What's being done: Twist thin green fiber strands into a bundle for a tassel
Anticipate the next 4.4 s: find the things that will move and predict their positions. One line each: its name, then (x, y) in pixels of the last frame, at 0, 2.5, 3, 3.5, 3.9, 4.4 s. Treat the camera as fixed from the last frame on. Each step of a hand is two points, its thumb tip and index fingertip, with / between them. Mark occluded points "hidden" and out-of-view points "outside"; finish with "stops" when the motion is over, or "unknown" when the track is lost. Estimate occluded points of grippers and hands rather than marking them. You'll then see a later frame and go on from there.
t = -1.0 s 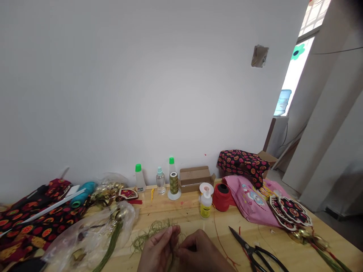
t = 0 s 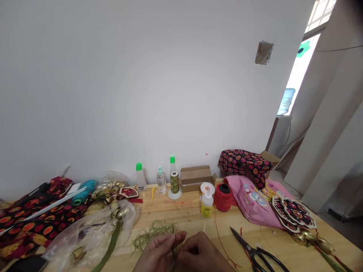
green fiber strand bundle: (174, 255) (173, 244) (167, 249) (170, 246) stops
right hand: (184, 254)/(180, 258) (172, 249)/(170, 261) (177, 244)/(176, 249) (174, 247)/(169, 252) (174, 248)/(170, 255) (172, 249)/(166, 257)

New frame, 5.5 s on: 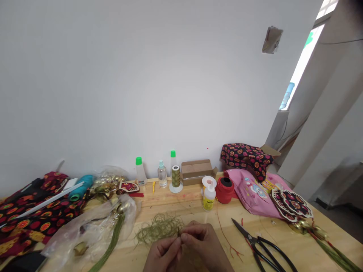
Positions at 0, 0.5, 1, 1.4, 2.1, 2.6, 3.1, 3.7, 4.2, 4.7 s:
green fiber strand bundle: (180, 239) (181, 237) (185, 249) (185, 245) (189, 251) (159, 233) (151, 233) (131, 233) (157, 234) (153, 230)
loose tangle of green fiber strands: (159, 227) (159, 227) (159, 227) (159, 227) (159, 227) (159, 227) (159, 227) (157, 235) (172, 232) (180, 237)
right hand: (181, 238)/(179, 240) (182, 239)/(181, 241) (189, 249)/(183, 254) (189, 230)/(193, 240) (182, 231)/(187, 244) (170, 244)/(170, 266) (210, 264)/(206, 271) (182, 236)/(180, 236) (187, 242)/(186, 238) (211, 245)/(210, 242)

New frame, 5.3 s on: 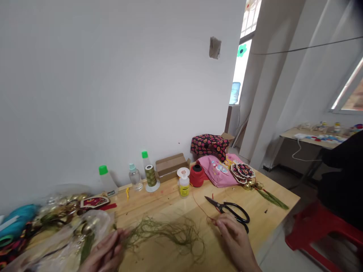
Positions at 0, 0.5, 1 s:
green fiber strand bundle: (116, 236) (115, 240) (114, 245)
right hand: (218, 223)/(214, 231) (204, 226)/(205, 228) (196, 215)/(195, 217)

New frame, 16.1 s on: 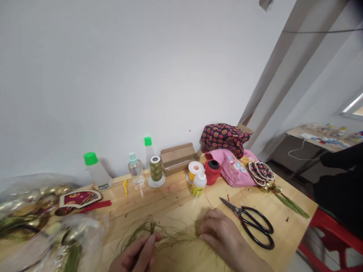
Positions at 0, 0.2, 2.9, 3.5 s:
green fiber strand bundle: (143, 237) (134, 231) hidden (169, 245)
right hand: (201, 233)/(200, 237) (189, 244)/(188, 248) (180, 229)/(176, 230) (174, 243)/(173, 250)

